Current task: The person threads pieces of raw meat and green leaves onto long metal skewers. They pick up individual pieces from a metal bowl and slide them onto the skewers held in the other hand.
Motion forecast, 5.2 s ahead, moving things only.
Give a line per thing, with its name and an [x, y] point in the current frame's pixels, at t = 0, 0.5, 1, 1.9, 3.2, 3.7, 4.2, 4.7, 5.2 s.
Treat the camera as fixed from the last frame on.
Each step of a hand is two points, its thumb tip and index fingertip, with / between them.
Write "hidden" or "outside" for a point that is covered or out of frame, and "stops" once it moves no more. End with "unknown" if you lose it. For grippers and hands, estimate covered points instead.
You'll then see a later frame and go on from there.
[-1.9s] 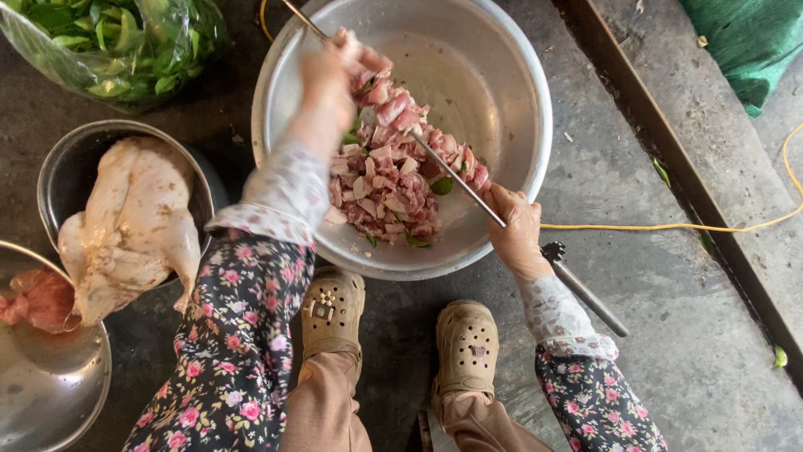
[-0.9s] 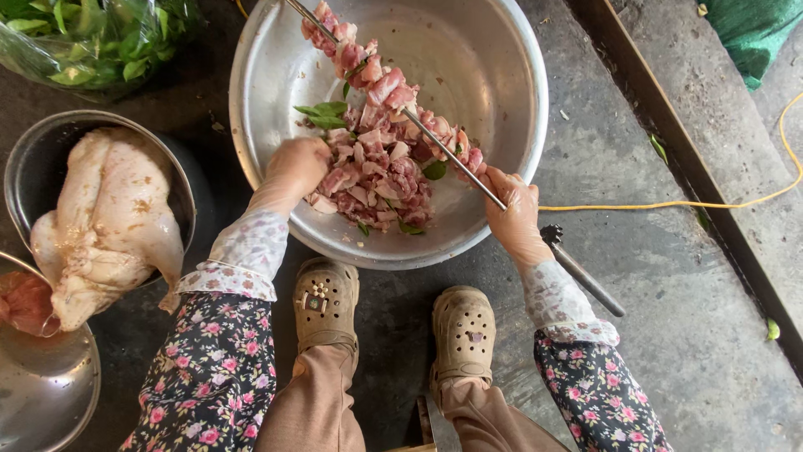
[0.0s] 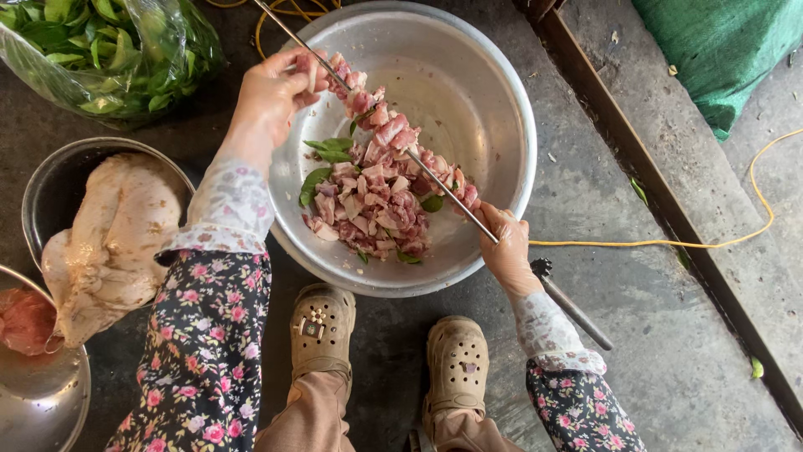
long metal skewer rod with meat: [410, 153] [410, 157] [407, 160] [409, 158] [408, 158] [397, 175] [390, 170] [398, 168] [404, 165]
green leaf: [311, 186] [311, 186] [311, 186] hidden [305, 55] [341, 110] [334, 110] [335, 104] [338, 98]
raw meat piece: [311, 72] [327, 63] [329, 69] [333, 70] [338, 71] [345, 105] [337, 108] [344, 105] [349, 103]
raw meat piece: hidden hidden hidden hidden hidden hidden [363, 204] [322, 192] [342, 178]
left hand: [310, 71]/[317, 64] [308, 65]/[312, 41] [321, 69]/[319, 42] [319, 195]/[308, 195] [299, 54]/[294, 37] [317, 114]/[318, 103] [369, 222]/[371, 203] [324, 207]/[329, 181] [353, 179]/[349, 184]
right hand: [476, 212]/[473, 208] [477, 212]/[474, 210] [475, 215]/[474, 213] [474, 214]/[473, 209] [473, 212]/[472, 209] [464, 225]/[466, 230] [462, 224]/[463, 225] [467, 220]/[468, 225] [469, 216]/[468, 213]

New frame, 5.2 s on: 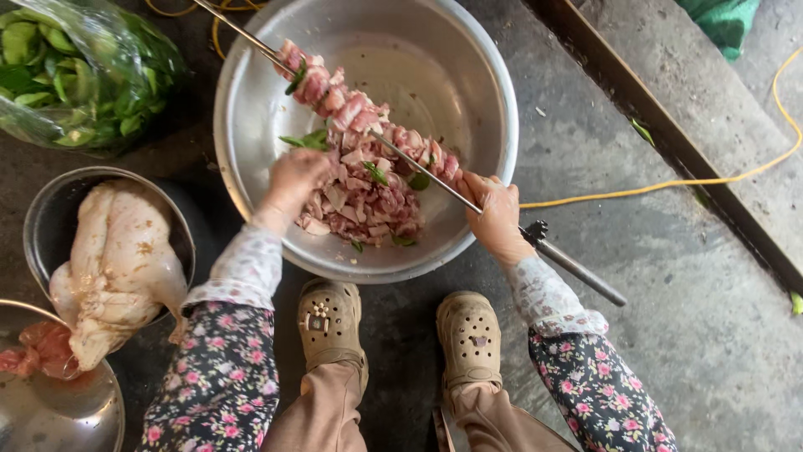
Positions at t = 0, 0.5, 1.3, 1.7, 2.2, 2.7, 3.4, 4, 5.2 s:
raw meat piece: [324, 164] [265, 55] [296, 59] [298, 57] hidden hidden hidden hidden hidden
raw meat piece: hidden hidden [301, 117] [266, 63] [275, 59] [291, 62] stops
pale raw meat piece: hidden hidden hidden hidden hidden hidden [304, 140] [317, 174] [267, 49]
left hand: [334, 163]/[332, 169] [264, 56]/[260, 33] [306, 108]/[298, 92] [254, 51]/[262, 50] [270, 45]/[277, 42] [341, 187]/[343, 187] [300, 139]/[301, 129] [316, 186]/[320, 177] [260, 46]/[265, 23]

